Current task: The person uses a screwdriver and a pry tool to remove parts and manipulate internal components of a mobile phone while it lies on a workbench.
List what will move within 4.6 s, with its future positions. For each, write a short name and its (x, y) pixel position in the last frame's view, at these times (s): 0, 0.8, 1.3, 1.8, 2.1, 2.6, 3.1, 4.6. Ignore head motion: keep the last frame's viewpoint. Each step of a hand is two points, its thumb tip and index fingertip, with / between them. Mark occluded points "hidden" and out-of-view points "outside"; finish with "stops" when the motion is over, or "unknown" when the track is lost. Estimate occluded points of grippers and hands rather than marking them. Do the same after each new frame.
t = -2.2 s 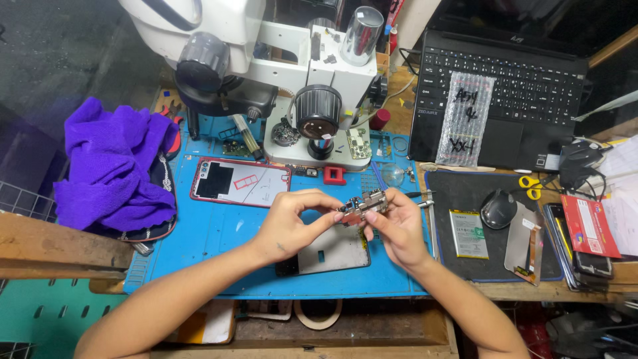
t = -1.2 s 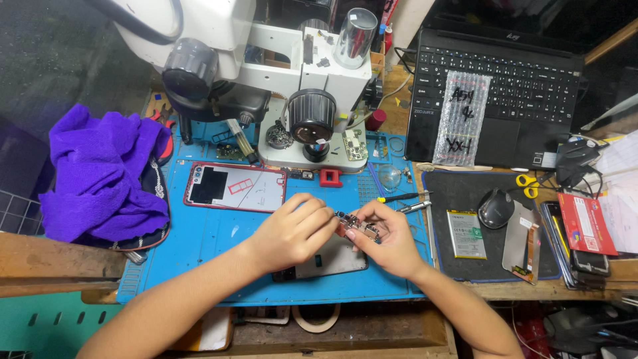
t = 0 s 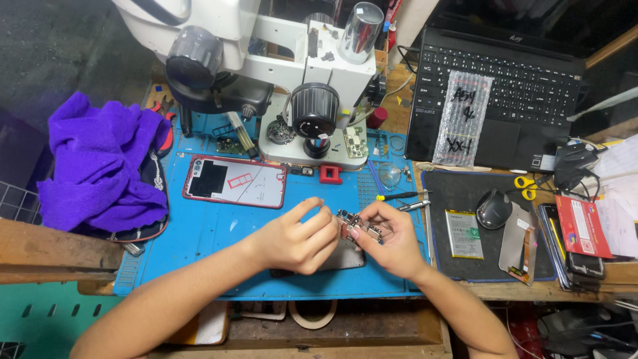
phone motherboard: (359, 226) (349, 215) (345, 209) (343, 210) (346, 207) (365, 185) (365, 185) (353, 204)
left hand: (325, 241)/(331, 225) (319, 216)/(319, 209) (321, 210)/(316, 205) (321, 208)/(317, 201) (315, 202)/(314, 197) (326, 206)/(323, 196) (327, 205)/(317, 200) (326, 213)/(331, 201)
right hand: (354, 231)/(358, 225) (344, 214)/(348, 212) (342, 208)/(345, 206) (341, 208)/(344, 206) (346, 207)/(347, 206) (366, 185)/(367, 179) (367, 186)/(368, 181) (346, 208)/(345, 203)

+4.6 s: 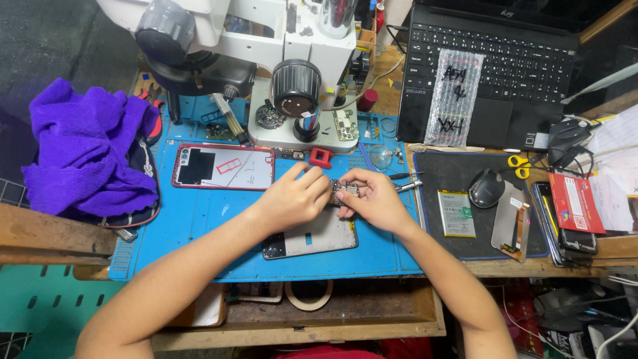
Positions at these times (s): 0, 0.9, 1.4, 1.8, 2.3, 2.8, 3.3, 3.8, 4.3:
phone motherboard: (345, 190) (343, 191) (352, 183) (352, 178) (348, 182) (348, 179) (343, 176) (341, 178) (340, 184)
left hand: (317, 200)/(322, 188) (316, 201)/(319, 190) (315, 197)/(317, 187) (327, 191)/(320, 178) (325, 189)/(322, 181) (325, 188)/(319, 175) (326, 186)/(328, 177) (320, 182)/(323, 183) (321, 187)/(326, 188)
right hand: (338, 195)/(337, 189) (336, 192)/(335, 188) (350, 183)/(350, 175) (352, 182)/(351, 171) (345, 186)/(345, 176) (349, 186)/(348, 167) (349, 185)/(350, 169) (362, 178)/(362, 160) (357, 189)/(352, 169)

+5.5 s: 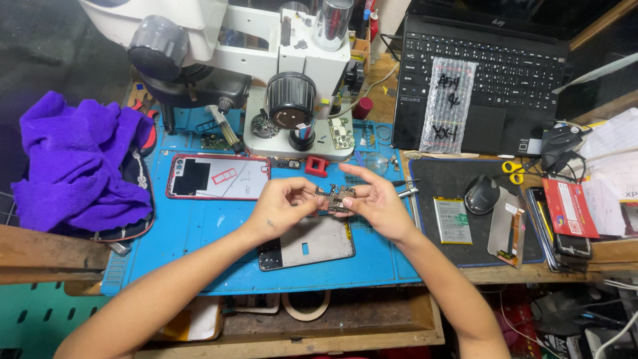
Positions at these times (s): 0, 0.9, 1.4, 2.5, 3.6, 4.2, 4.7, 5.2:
phone motherboard: (338, 197) (330, 193) (333, 191) (333, 216) (362, 190) (345, 240) stops
black screwdriver with yellow cap: (399, 182) (387, 187) (392, 182) (408, 180) (403, 173) (367, 212) (357, 220) (427, 171)
gray phone midframe: (306, 244) (306, 244) (306, 244) (306, 244) (308, 241) (253, 229) stops
silver utility knife: (405, 193) (405, 193) (371, 195) (384, 200) stops
left hand: (320, 202)/(321, 199) (311, 191)/(309, 193) (312, 195)/(310, 195) (313, 212)/(306, 211) (312, 272)/(328, 210) (249, 260)/(294, 198) (288, 239)/(291, 197) (334, 272)/(341, 237)
right hand: (345, 200)/(339, 167) (408, 190)/(404, 183) (405, 193)/(408, 183) (416, 190)/(419, 182) (382, 183)/(382, 186) (356, 231)/(359, 228) (351, 238)/(361, 218) (423, 176)/(426, 170)

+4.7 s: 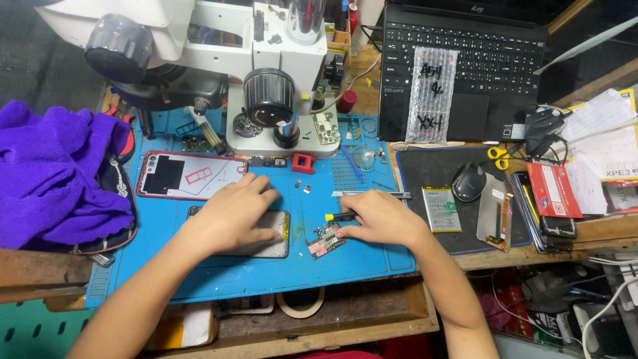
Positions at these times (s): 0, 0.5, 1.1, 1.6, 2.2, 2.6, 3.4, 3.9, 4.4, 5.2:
phone motherboard: (327, 239) (331, 239) (327, 245) (325, 245) (323, 235) (325, 234) (326, 236) (324, 232) (321, 230) (320, 224)
black screwdriver with yellow cap: (344, 216) (413, 163) (408, 164) (404, 160) (406, 165) (406, 169) (406, 169) (406, 169) (407, 174) (360, 185)
silver utility knife: (372, 194) (372, 194) (372, 194) (372, 194) (367, 194) (372, 184) (361, 188) (356, 194) stops
left hand: (275, 240)/(277, 196) (324, 270)/(329, 235) (313, 261)/(325, 243) (311, 260)/(325, 238) (312, 248)/(326, 224) (313, 247)/(327, 221) (310, 248)/(330, 225) (310, 231)/(322, 218) (314, 226)/(318, 213) (307, 234)/(327, 208)
right hand: (339, 235)/(349, 214) (409, 168)/(413, 162) (407, 170)/(408, 159) (402, 161)/(404, 151) (368, 201)/(369, 189) (368, 191)/(372, 181) (361, 192)/(358, 178) (363, 184)/(362, 172) (410, 178)/(410, 169) (360, 192)/(355, 156)

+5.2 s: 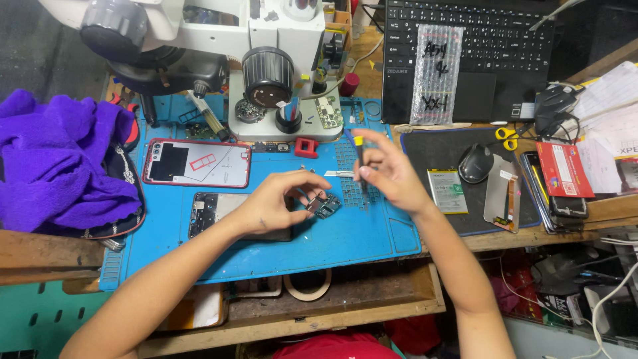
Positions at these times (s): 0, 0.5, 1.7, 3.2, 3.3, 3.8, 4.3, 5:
phone motherboard: (322, 204) (326, 201) (329, 202) (350, 220) (350, 219) (333, 218) (336, 219) (341, 219)
black screwdriver with yellow cap: (361, 163) (338, 185) (354, 195) (361, 203) (354, 198) (343, 210) (354, 213) (375, 197)
left hand: (310, 215)/(328, 188) (306, 205)/(323, 190) (318, 231)/(334, 236) (311, 216)/(327, 203) (316, 214)/(328, 207) (334, 260)/(339, 260) (332, 253)/(338, 254) (233, 176)/(227, 172)
right hand: (362, 171)/(356, 135) (339, 210)/(337, 196) (356, 197)/(340, 183) (363, 220)/(359, 210) (355, 216)/(352, 205) (329, 226)/(317, 215) (330, 218)/(325, 214) (351, 193)/(349, 188)

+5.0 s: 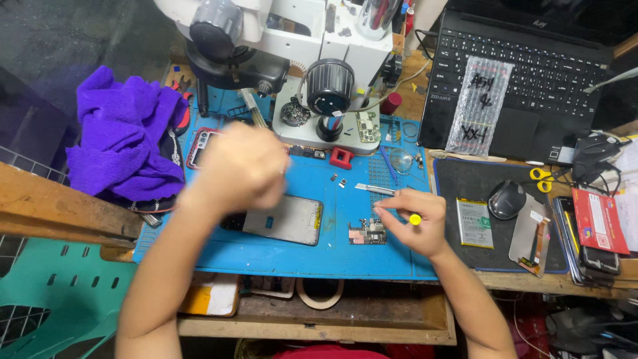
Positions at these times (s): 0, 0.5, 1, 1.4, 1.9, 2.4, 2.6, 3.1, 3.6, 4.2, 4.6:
black screwdriver with yellow cap: (409, 216) (401, 211) (392, 216) (391, 215) (392, 213) (403, 185) (405, 183) (370, 205) (368, 209) (363, 210) (361, 214)
purple cloth: (126, 138) (97, 148) (98, 163) (100, 154) (89, 104) (127, 116) stops
black pouch with red trim: (167, 170) (174, 196) (175, 209) (179, 199) (182, 90) (183, 103) stops
wooden drawer: (304, 308) (304, 308) (304, 308) (304, 308) (304, 308) (304, 308) (304, 308) (299, 304) (298, 320) (290, 320) (289, 316)
left hand: (273, 175)/(269, 170) (164, 141)/(153, 134) (193, 186)/(161, 146) (173, 209)/(160, 169) (155, 95)/(153, 64) (227, 160)/(224, 145) (294, 308)/(284, 298) (284, 338)/(289, 331) outside outside outside/(289, 352)
right hand: (380, 209)/(380, 204) (379, 205)/(380, 200) (371, 209)/(373, 205) (371, 209)/(371, 204) (368, 206)/(371, 201) (389, 185)/(390, 171) (395, 180)/(395, 171) (361, 227)/(361, 201) (358, 230)/(360, 207) (356, 232)/(358, 208) (357, 233)/(356, 212)

